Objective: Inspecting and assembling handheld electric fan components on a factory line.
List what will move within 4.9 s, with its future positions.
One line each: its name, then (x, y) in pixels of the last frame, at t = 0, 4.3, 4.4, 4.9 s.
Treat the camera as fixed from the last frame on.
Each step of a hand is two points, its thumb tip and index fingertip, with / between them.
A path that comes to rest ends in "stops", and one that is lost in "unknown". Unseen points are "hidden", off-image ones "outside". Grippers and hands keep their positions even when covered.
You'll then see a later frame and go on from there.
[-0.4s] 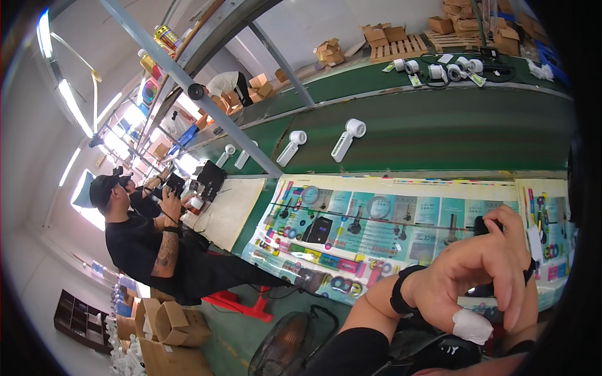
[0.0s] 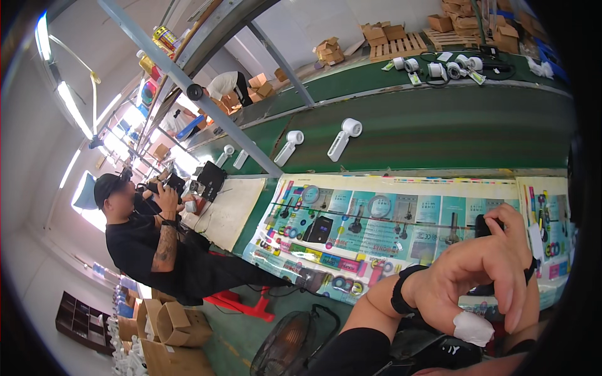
right hand: (491, 222)/(492, 219) (507, 218)/(508, 215) stops

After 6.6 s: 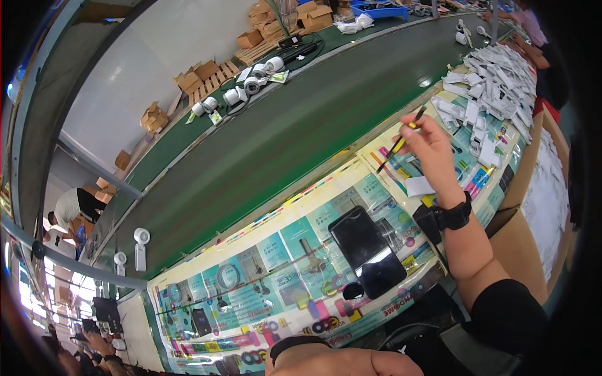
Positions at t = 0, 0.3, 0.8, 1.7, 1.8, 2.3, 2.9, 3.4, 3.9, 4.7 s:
yellow and black pry tool: (402, 139) (390, 148) (395, 145) (399, 144) (399, 144) (400, 143) (399, 143) (399, 143) (393, 140) (397, 139)
right hand: (405, 131)/(401, 122) (384, 154)/(386, 148) (394, 147)/(395, 136) (398, 142)/(398, 133) (397, 142)/(397, 132) (398, 142)/(397, 131) (397, 142)/(395, 132) (398, 143)/(396, 132) (390, 144)/(390, 132) (393, 146)/(393, 134)

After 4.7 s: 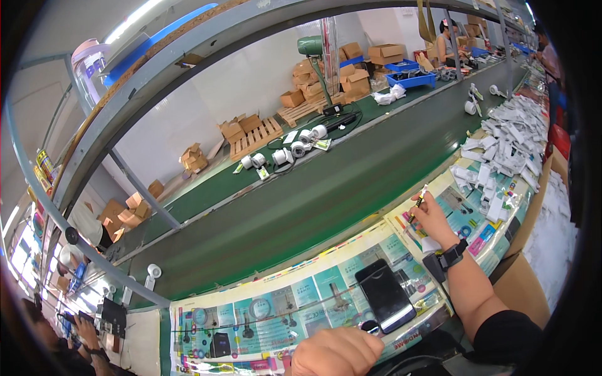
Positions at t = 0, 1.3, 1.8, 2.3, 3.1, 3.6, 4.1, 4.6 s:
yellow and black pry tool: (418, 205) (410, 212) (412, 207) (407, 213) (403, 217) (394, 228) stops
right hand: (414, 211)/(415, 201) (409, 213)/(409, 205) (409, 211)/(411, 205) (404, 218)/(406, 213) (398, 224)/(400, 220) (391, 234)/(392, 230) (388, 239)/(385, 237) (389, 236)/(389, 233)

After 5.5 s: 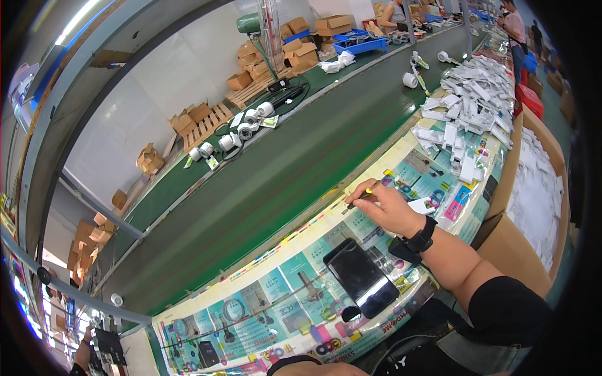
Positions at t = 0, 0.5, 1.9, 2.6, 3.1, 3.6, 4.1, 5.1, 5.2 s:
yellow and black pry tool: (360, 197) (355, 204) (360, 211) stops
clear water bottle with pink and purple lid: (24, 87) (24, 87) (24, 87) (31, 97) (21, 107) hidden (312, 275) (399, 272) (398, 284)
left hand: outside outside (170, 237)/(159, 241) (36, 107)/(29, 125) (32, 114)/(21, 127) unknown
right hand: (357, 202)/(356, 198) (355, 215)/(355, 212) (370, 195)/(368, 184) (378, 184)/(375, 182) (374, 188)/(372, 187) (380, 182)/(378, 171) (437, 281)/(365, 176) (391, 186)/(370, 171) (412, 170)/(373, 172)

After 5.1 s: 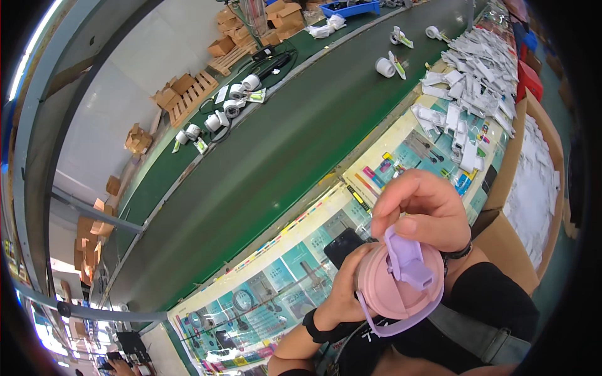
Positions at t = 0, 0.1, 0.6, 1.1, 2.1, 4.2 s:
clear water bottle with pink and purple lid: (399, 280) (396, 294) (352, 328) (348, 332) stops
left hand: (380, 293)/(373, 248) (374, 288)/(370, 252) (343, 308)/(308, 278) (334, 303)/(299, 296) (332, 312)/(294, 311) (333, 311)/(293, 312)
right hand: (402, 227)/(382, 209) (429, 225)/(385, 213) (359, 300)/(304, 273) (335, 317)/(305, 284) (365, 291)/(306, 280) unknown

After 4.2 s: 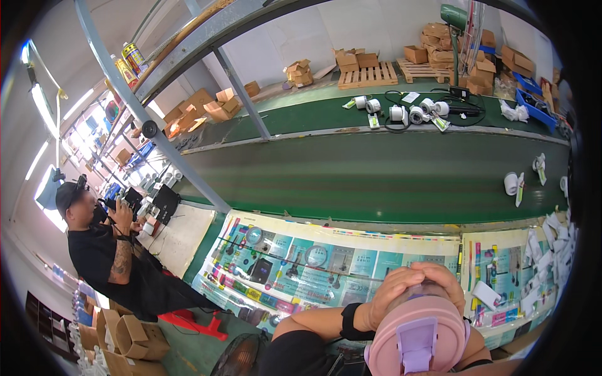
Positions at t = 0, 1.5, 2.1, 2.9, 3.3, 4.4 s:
clear water bottle with pink and purple lid: (418, 331) (418, 329) (370, 295) (423, 260) (407, 255) outside
left hand: (409, 311)/(402, 287) (411, 310)/(399, 287) (292, 307)/(287, 287) (396, 294)/(415, 260) (383, 334)/(380, 242) outside

